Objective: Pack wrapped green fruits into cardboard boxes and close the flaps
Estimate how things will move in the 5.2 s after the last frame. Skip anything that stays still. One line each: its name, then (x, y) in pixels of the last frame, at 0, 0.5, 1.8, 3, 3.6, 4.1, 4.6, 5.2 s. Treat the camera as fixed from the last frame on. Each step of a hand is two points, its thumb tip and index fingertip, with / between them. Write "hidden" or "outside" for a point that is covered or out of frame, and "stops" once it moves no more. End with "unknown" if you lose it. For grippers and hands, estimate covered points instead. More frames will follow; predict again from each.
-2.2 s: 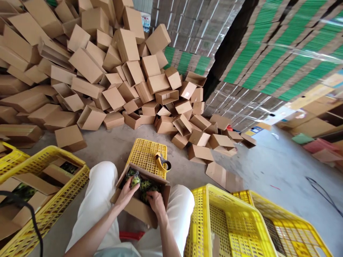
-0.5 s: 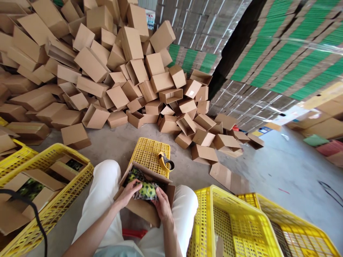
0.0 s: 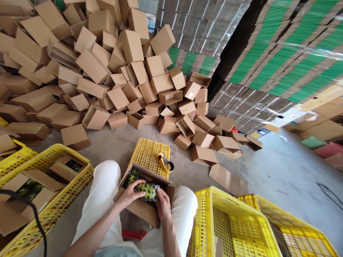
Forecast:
left hand: (145, 192)/(146, 182) (143, 194)/(143, 177) (145, 192)/(145, 181) (141, 184)/(142, 180) (145, 187)/(147, 183) (146, 188)/(148, 184) (141, 183)/(145, 180) (145, 187)/(147, 183)

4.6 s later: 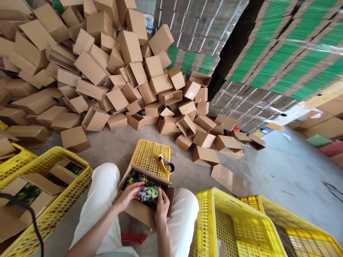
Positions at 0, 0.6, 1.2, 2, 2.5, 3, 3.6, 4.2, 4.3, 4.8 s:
wrapped green fruit: (148, 193) (148, 195) (145, 194) (146, 196) (144, 195) (141, 188) (139, 201) (145, 191) (146, 191) hidden
left hand: (140, 186)/(144, 183) (144, 191)/(146, 186) (145, 190)/(147, 187) (146, 194)/(147, 186) (145, 201)/(147, 181) (135, 179)/(135, 175) (142, 187)/(144, 184) (143, 186)/(143, 187) (144, 187)/(144, 187) (141, 184)/(143, 183)
right hand: (160, 189)/(157, 187) (159, 190)/(156, 186) (154, 191)/(150, 189) (152, 192)/(150, 191) (149, 192)/(147, 195) (147, 202)/(151, 189) (160, 188)/(153, 191) (151, 194)/(152, 186) (151, 195)/(151, 188) (163, 189)/(162, 191)

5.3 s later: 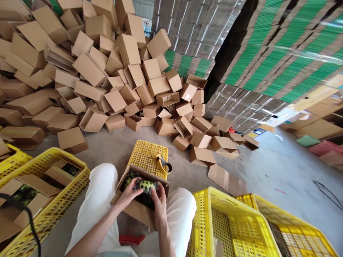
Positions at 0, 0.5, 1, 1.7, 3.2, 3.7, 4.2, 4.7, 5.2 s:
wrapped green fruit: (146, 187) (146, 193) (149, 187) (149, 191) (149, 191) (153, 192) (154, 193) (152, 192) (156, 186)
left hand: (142, 188)/(141, 179) (145, 191)/(144, 185) (143, 180)/(147, 177) (143, 178)/(146, 181) (143, 180)/(145, 178) (148, 181)/(149, 185) (152, 185)/(152, 183) (147, 177)/(147, 183) (146, 194)/(153, 186)
right hand: (154, 189)/(156, 182) (156, 192)/(155, 187) (158, 184)/(155, 186) (156, 191)/(153, 184) (157, 192)/(153, 186) (159, 190)/(156, 181) (163, 185)/(157, 183) (159, 188)/(154, 185) (165, 185)/(161, 181)

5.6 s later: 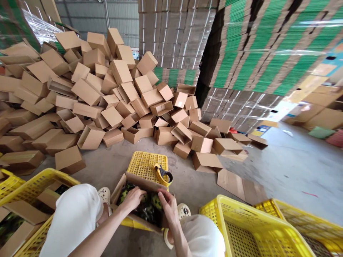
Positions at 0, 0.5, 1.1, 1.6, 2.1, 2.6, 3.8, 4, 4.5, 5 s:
wrapped green fruit: hidden (145, 199) (146, 200) (148, 201) (150, 199) (147, 198) (151, 197) (150, 202) (154, 205) hidden
left hand: (144, 196)/(147, 195) (143, 190)/(143, 187) (140, 184)/(142, 192) (147, 189)/(147, 193) (149, 197)/(145, 181) (148, 198)/(147, 190) (141, 204)/(145, 198) (137, 213)/(142, 203) (134, 211)/(140, 201) (135, 194)/(136, 195)
right hand: (159, 191)/(157, 190) (155, 196)/(152, 189) (152, 202)/(152, 187) (156, 193)/(152, 189) (161, 190)/(155, 187) (154, 196)/(151, 191) (159, 192)/(156, 190) (159, 193)/(157, 192) (156, 195)/(154, 194) (154, 195)/(153, 195)

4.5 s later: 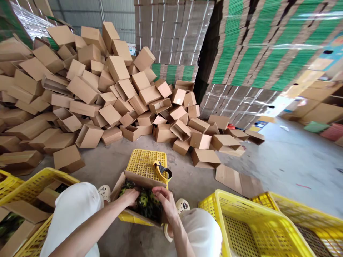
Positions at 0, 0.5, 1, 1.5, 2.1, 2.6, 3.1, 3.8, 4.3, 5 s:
left hand: (134, 207)/(139, 198) (134, 191)/(136, 192) (134, 190)/(136, 191) (131, 187)/(134, 187) (143, 187)/(142, 187) (145, 191)/(144, 189) (145, 190)/(146, 192) (140, 185)/(140, 189) (143, 188)/(141, 186) (143, 189)/(140, 179)
right hand: (155, 191)/(153, 190) (153, 191)/(152, 191) (153, 192)/(152, 192) (153, 191)/(151, 190) (156, 188)/(151, 194) (161, 186)/(158, 191) (162, 186)/(158, 191) (157, 188)/(154, 192) (156, 187)/(154, 193) (151, 195)/(152, 183)

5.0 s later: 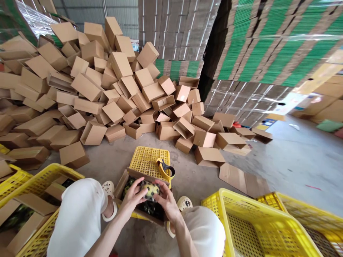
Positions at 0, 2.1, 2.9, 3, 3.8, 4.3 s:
wrapped green fruit: hidden hidden (152, 194) (149, 192) (151, 190) (151, 187)
right hand: (155, 194)/(156, 181) (161, 186)/(156, 186) (159, 186)/(153, 185) (155, 190)/(152, 185) (160, 185)/(159, 193) (160, 189)/(159, 179)

